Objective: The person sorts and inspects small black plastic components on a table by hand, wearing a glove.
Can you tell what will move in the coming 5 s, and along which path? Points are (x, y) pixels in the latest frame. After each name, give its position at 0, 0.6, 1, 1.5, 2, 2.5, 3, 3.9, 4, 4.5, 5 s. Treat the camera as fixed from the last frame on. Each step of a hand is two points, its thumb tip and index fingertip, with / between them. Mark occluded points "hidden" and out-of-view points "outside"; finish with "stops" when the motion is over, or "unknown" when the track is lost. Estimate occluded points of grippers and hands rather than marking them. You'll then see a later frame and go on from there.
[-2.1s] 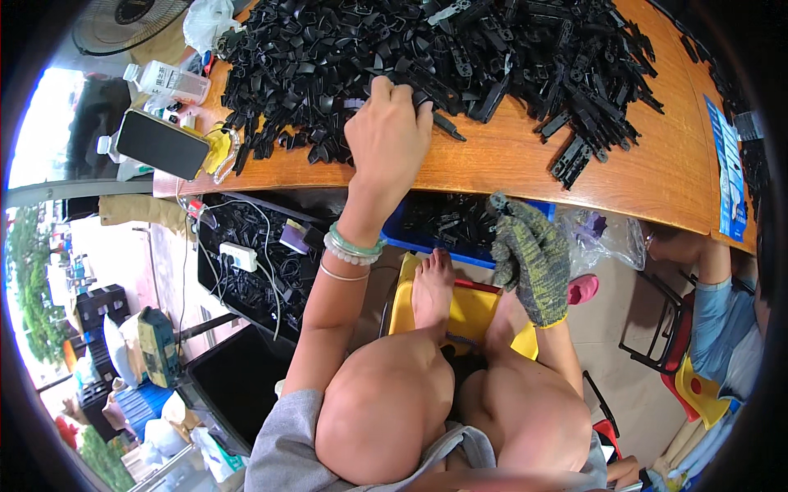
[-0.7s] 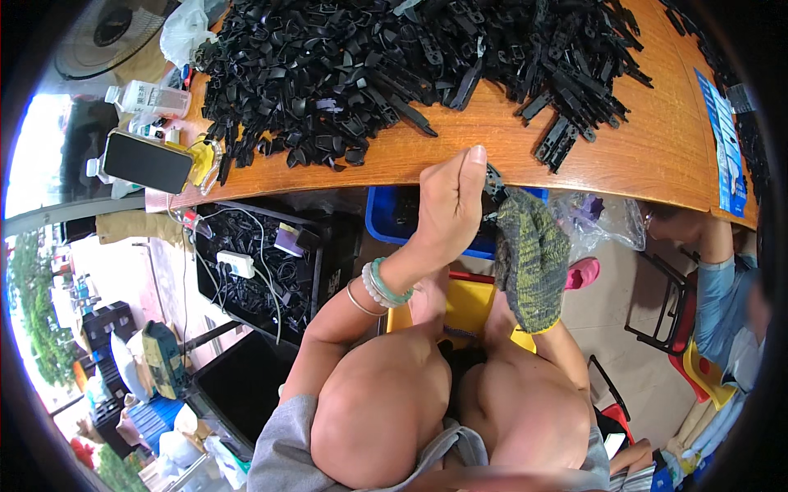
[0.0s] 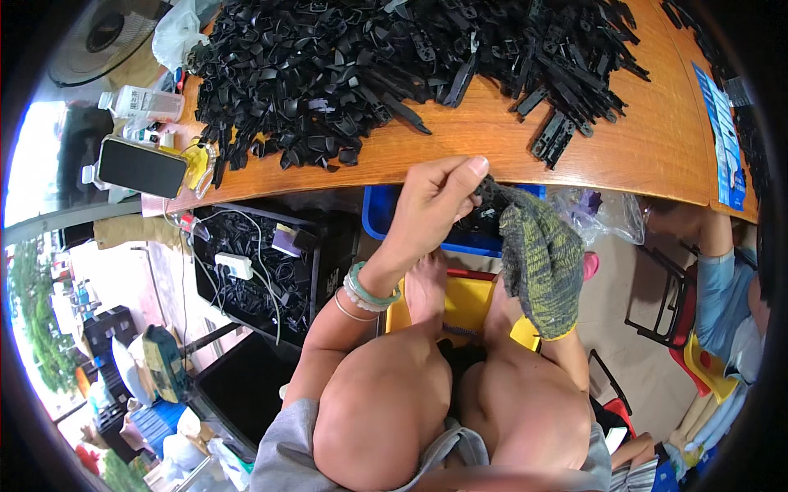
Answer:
long black plastic strip: (488, 191) (496, 199) (501, 205) (499, 208) (498, 210) hidden hidden hidden hidden hidden hidden
long black plastic strip: (408, 116) (408, 116) (408, 116) (408, 116) (408, 116) (427, 132) (448, 149) (487, 185) (493, 191) (495, 190) (497, 204)
small black plastic cap: hidden hidden hidden hidden hidden hidden hidden (457, 154) (468, 169) (482, 178) hidden
left hand: (478, 161)/(472, 201) (414, 143)/(421, 162) (469, 187)/(459, 199) (472, 190)/(459, 204) (483, 170)/(480, 205) (420, 151)/(426, 136) (432, 106)/(432, 96) (441, 148)/(435, 135) (465, 168)/(470, 159) (475, 171)/(467, 189) (499, 169)/(478, 191)
right hand: (515, 228)/(509, 199) (526, 239)/(531, 206) (531, 225)/(517, 205) (512, 237)/(506, 221) (506, 239)/(503, 210) (494, 218)/(484, 200) (497, 200)/(517, 154) (509, 203)/(504, 175) (505, 215)/(504, 185) (512, 232)/(506, 204) (501, 231)/(499, 201)

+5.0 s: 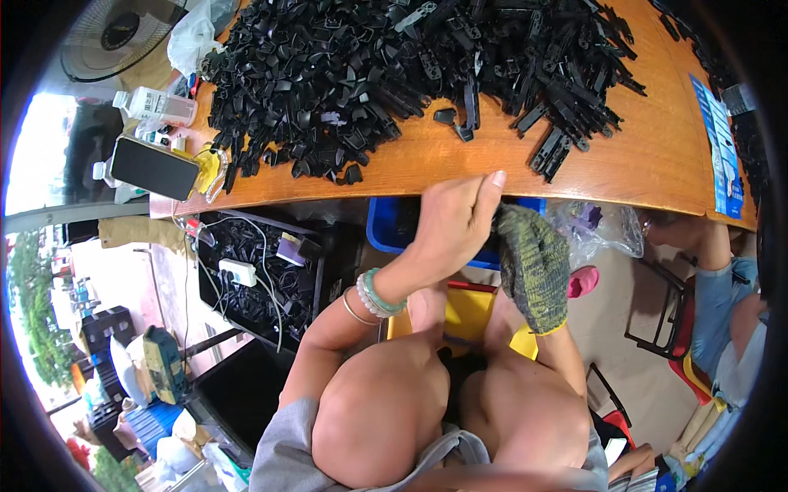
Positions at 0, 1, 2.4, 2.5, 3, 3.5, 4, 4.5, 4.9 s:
long black plastic strip: (472, 106) (505, 163) hidden hidden hidden hidden hidden hidden hidden
small black plastic cap: (445, 117) (445, 117) (445, 117) (445, 117) (445, 117) (445, 117) (478, 158) (490, 196) (491, 196)
long black plastic strip: hidden hidden hidden hidden hidden (492, 188) (522, 190) (502, 203) (504, 204)
left hand: (501, 181)/(480, 202) (451, 137)/(437, 139) (507, 172)/(488, 204) (501, 154)/(479, 179) (501, 89)/(480, 80) (498, 204)/(495, 200) (467, 149)/(465, 143) (483, 186)/(493, 183) (483, 186)/(494, 183)
right hand: (502, 241)/(501, 212) (514, 186)/(505, 167) (514, 219)/(511, 207) (508, 220)/(504, 204) (497, 221)/(485, 217) (509, 193)/(510, 159) (540, 209)/(537, 197) (526, 235)/(520, 204) (525, 239)/(521, 208)

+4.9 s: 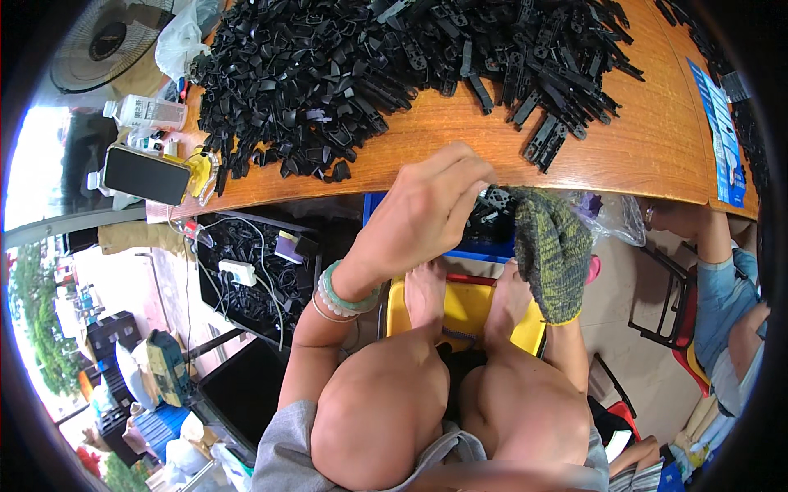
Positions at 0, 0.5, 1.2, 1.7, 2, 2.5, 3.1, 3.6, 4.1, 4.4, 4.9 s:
long black plastic strip: (479, 93) (479, 93) (478, 86) (479, 170) (479, 158) (465, 170) (461, 175) (463, 176) (439, 210) (441, 213) (472, 224)
small black plastic cap: (340, 171) (340, 171) (340, 171) (340, 171) (340, 171) (350, 164) (349, 169) (359, 182) stops
small black plastic cap: hidden hidden hidden hidden hidden hidden hidden (337, 174) (422, 201) (426, 200) hidden
left hand: (476, 180)/(486, 177) (489, 165)/(489, 185) (495, 91)/(459, 112) (485, 187)/(460, 188) (440, 211)/(433, 197) (356, 158)/(343, 153) (343, 161)/(333, 165) (330, 174)/(326, 165) (414, 204)/(399, 205) (418, 205)/(402, 206) (452, 178)/(448, 217)
right hand: (521, 233)/(516, 202) (521, 224)/(515, 205) (487, 232)/(489, 205) (496, 193)/(495, 163) (508, 189)/(489, 173) (504, 196)/(485, 169) (491, 194)/(475, 175) (493, 196)/(476, 177) (466, 233)/(455, 213) (472, 231)/(461, 212) (480, 249)/(477, 217)

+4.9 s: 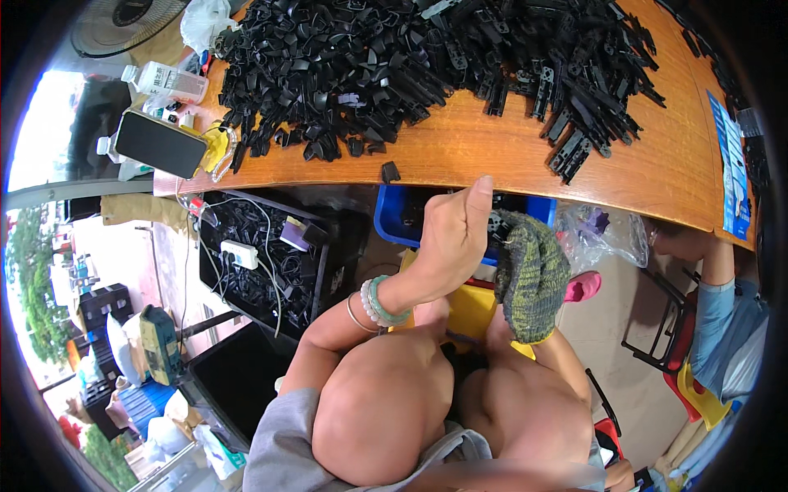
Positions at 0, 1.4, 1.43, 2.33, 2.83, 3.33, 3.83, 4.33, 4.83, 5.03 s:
small black plastic cap: (390, 172) (398, 172) (406, 174) (528, 205) (508, 199) hidden hidden hidden hidden hidden
long black plastic strip: (496, 96) (499, 180) (499, 182) (504, 218) (520, 219) (511, 216) hidden hidden hidden hidden
long black plastic strip: hidden hidden hidden (576, 161) (576, 161) (576, 161) (579, 161) (549, 189) (506, 196) (487, 213)
small black plastic cap: hidden hidden hidden hidden hidden hidden hidden (380, 146) (385, 153) (460, 188)
left hand: (482, 179)/(472, 217) (387, 169)/(385, 166) (395, 171)/(394, 167) (496, 186)/(498, 188) (492, 191)/(486, 199) (502, 177)/(491, 207) (564, 174)/(548, 166) (524, 211)/(519, 203) (386, 157)/(380, 153) (447, 185)/(439, 195)
right hand: (497, 252)/(499, 220) (505, 215)/(500, 183) (504, 217)/(499, 186) (504, 251)/(502, 218) (522, 252)/(524, 230) (515, 247)/(510, 230) (504, 246)/(516, 231) (543, 212)/(540, 186) (513, 224)/(507, 198) (497, 248)/(497, 217)

